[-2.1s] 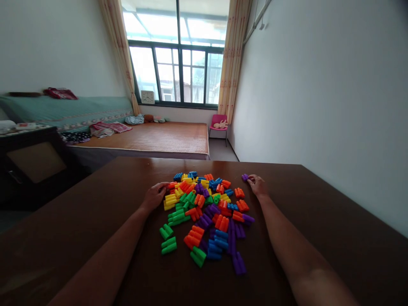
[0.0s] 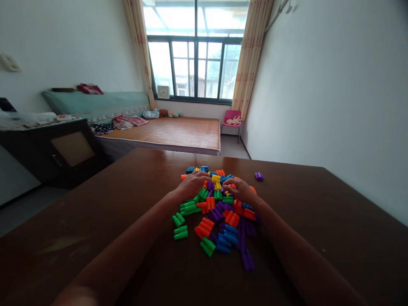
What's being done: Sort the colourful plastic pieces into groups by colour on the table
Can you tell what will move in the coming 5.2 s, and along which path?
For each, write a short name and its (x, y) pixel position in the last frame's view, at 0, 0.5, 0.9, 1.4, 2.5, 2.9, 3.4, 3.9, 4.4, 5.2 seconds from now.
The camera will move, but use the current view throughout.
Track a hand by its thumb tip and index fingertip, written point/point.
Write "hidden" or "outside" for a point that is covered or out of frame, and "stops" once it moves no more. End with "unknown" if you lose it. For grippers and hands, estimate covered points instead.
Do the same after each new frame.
purple plastic piece: hidden hidden (249, 167) (271, 180) (267, 177) stops
purple plastic piece: hidden hidden hidden hidden hidden hidden hidden hidden (253, 180) (277, 178)
purple plastic piece: hidden hidden hidden hidden hidden hidden (216, 210) (203, 201) (200, 198) (251, 172)
left hand: (202, 183)/(211, 180) (218, 179)/(217, 182) (197, 168)/(199, 167) (174, 174)/(175, 174) (205, 181)/(211, 180) (222, 193)/(226, 194) (213, 220)/(219, 208) (203, 211)/(206, 196) (208, 205)/(210, 193) (248, 176)/(253, 170)
right hand: (224, 187)/(224, 188) (225, 186)/(223, 180) (253, 172)/(253, 169) (271, 181)/(272, 178) (238, 198)/(237, 193) (242, 192)/(241, 190) (230, 208)/(224, 205) (218, 216)/(215, 207) (255, 178)/(254, 180) (276, 183)/(275, 177)

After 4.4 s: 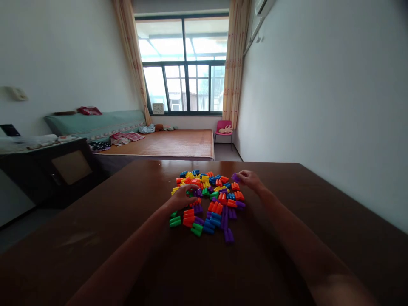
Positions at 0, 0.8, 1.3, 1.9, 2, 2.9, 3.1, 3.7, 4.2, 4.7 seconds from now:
purple plastic piece: (235, 177) (258, 175) (250, 170) (251, 172) (251, 172) hidden hidden hidden hidden hidden
purple plastic piece: (191, 194) (235, 171) (239, 171) (241, 171) (241, 172) hidden hidden hidden hidden hidden
left hand: (197, 199)/(199, 189) (233, 175)/(237, 169) (238, 174)/(241, 169) (242, 177)/(243, 170) (242, 178)/(243, 171) (243, 178)/(241, 166) (233, 173)/(233, 166) (212, 216)/(217, 204) (216, 212)/(222, 208) (215, 226)/(222, 227)
right hand: (236, 175)/(237, 177) (257, 179)/(257, 174) (248, 173)/(249, 169) (248, 176)/(249, 171) (248, 176)/(249, 170) (252, 179)/(249, 169) (260, 174)/(260, 168) (263, 184)/(262, 181) (239, 202)/(239, 199) (242, 199)/(239, 198)

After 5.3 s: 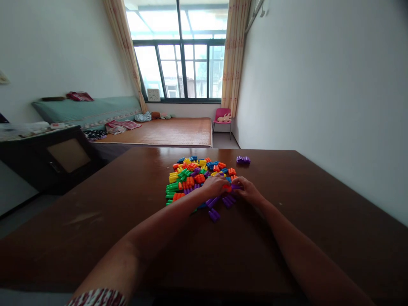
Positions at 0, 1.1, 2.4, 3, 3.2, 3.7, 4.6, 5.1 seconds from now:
purple plastic piece: hidden hidden (237, 189) (239, 186) (242, 187) (255, 165) (252, 162) (254, 161)
purple plastic piece: hidden hidden (198, 170) (213, 175) (220, 173) (230, 168) (249, 157) (250, 159)
left hand: (227, 188)/(229, 185) (202, 195)/(205, 192) (199, 175)/(201, 171) (215, 183)/(217, 172) (218, 179)/(221, 173) (231, 174)/(231, 167) (250, 161)/(249, 155) (252, 163)/(249, 159)
right hand: (235, 190)/(233, 184) (228, 200)/(228, 197) (242, 183)/(240, 182) (237, 191)/(237, 188) (241, 192)/(239, 187) (257, 166)/(256, 160) (254, 163)/(254, 159) (254, 163)/(254, 159)

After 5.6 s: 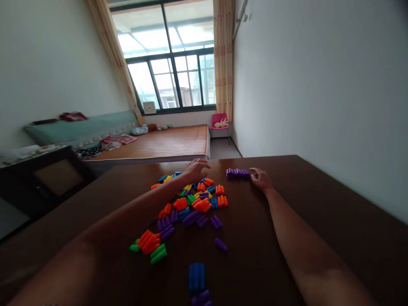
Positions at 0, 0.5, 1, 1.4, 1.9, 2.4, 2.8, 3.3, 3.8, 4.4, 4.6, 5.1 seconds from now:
purple plastic piece: hidden hidden (196, 224) (227, 191) (244, 186) (240, 184) (236, 181) (235, 182) (234, 184) (234, 184) (234, 184) hidden
purple plastic piece: hidden hidden hidden (188, 209) (229, 186) (233, 185) (230, 180) (230, 181) (229, 183) (229, 183) (229, 183) hidden
purple plastic piece: (216, 222) (216, 222) (216, 222) (216, 222) (216, 222) (216, 222) (216, 222) (216, 222) (217, 219) (219, 218) (224, 215) (243, 182)
purple plastic piece: hidden hidden hidden hidden hidden hidden hidden hidden (165, 223) (172, 225) (175, 221) (228, 181)
left hand: (207, 173)/(211, 169) (180, 222)/(188, 216) (188, 229)/(192, 222) (191, 208)/(197, 205) (228, 184)/(232, 180) (231, 188)/(233, 184) (228, 183)/(230, 181) (213, 183)/(216, 182) (170, 216)/(173, 216) (173, 228)/(177, 221) (171, 227)/(174, 220) (226, 186)/(226, 180)
right hand: (253, 176)/(250, 171) (249, 183)/(249, 185) (198, 234)/(196, 224) (229, 194)/(230, 194) (245, 190)/(245, 184) (241, 189)/(242, 184) (239, 184)/(238, 182) (229, 186)/(228, 186) (225, 226)/(215, 218) (224, 226)/(215, 218) (230, 221)/(222, 211) (247, 186)/(244, 181)

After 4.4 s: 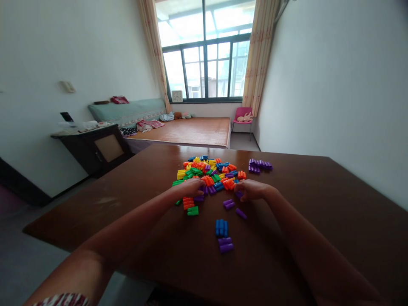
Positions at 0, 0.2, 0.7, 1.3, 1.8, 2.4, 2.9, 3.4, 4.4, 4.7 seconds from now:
purple plastic piece: (239, 195) (244, 192) (263, 172) (263, 170) hidden hidden hidden hidden hidden hidden
purple plastic piece: (200, 192) (202, 190) (249, 168) (252, 166) hidden hidden hidden hidden hidden hidden
purple plastic piece: (229, 204) (229, 204) (229, 204) (229, 204) (229, 204) (230, 197) (270, 173) (268, 171) hidden hidden
purple plastic piece: hidden hidden hidden hidden (211, 189) (210, 190) (230, 170) (262, 167) hidden hidden
left hand: (201, 194)/(204, 190) (200, 193)/(202, 189) (247, 171)/(248, 167) (252, 169)/(253, 166) (231, 169)/(233, 168) (210, 195)/(212, 189) (230, 176)/(231, 172) (259, 170)/(262, 166) (201, 181)/(205, 181) (195, 203)/(202, 197)
right hand: (242, 201)/(235, 194) (249, 198)/(242, 190) (266, 176)/(265, 171) (265, 174)/(264, 171) (254, 170)/(253, 171) (230, 199)/(228, 195) (272, 177)/(270, 173) (269, 175)/(269, 172) (238, 176)/(229, 170) (237, 181)/(231, 178)

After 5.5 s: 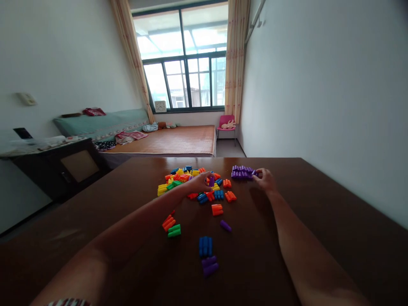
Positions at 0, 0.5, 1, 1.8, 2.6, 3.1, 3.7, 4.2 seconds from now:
purple plastic piece: (211, 181) (240, 173) (250, 173) hidden hidden hidden hidden hidden
orange plastic piece: hidden hidden hidden hidden hidden (198, 189) (232, 181) (237, 184)
left hand: (212, 190)/(215, 180) (240, 179)/(239, 172) (251, 178)/(251, 172) (199, 242)/(211, 234) (169, 187)/(174, 183) (164, 182)/(170, 186) (160, 184)/(165, 183) (165, 185)/(169, 180)
right hand: (253, 176)/(256, 173) (259, 180)/(256, 177) (258, 179)/(255, 176) (231, 184)/(237, 180) (201, 179)/(202, 181) (197, 185)/(195, 184) (233, 181)/(235, 180) (239, 187)/(240, 182)

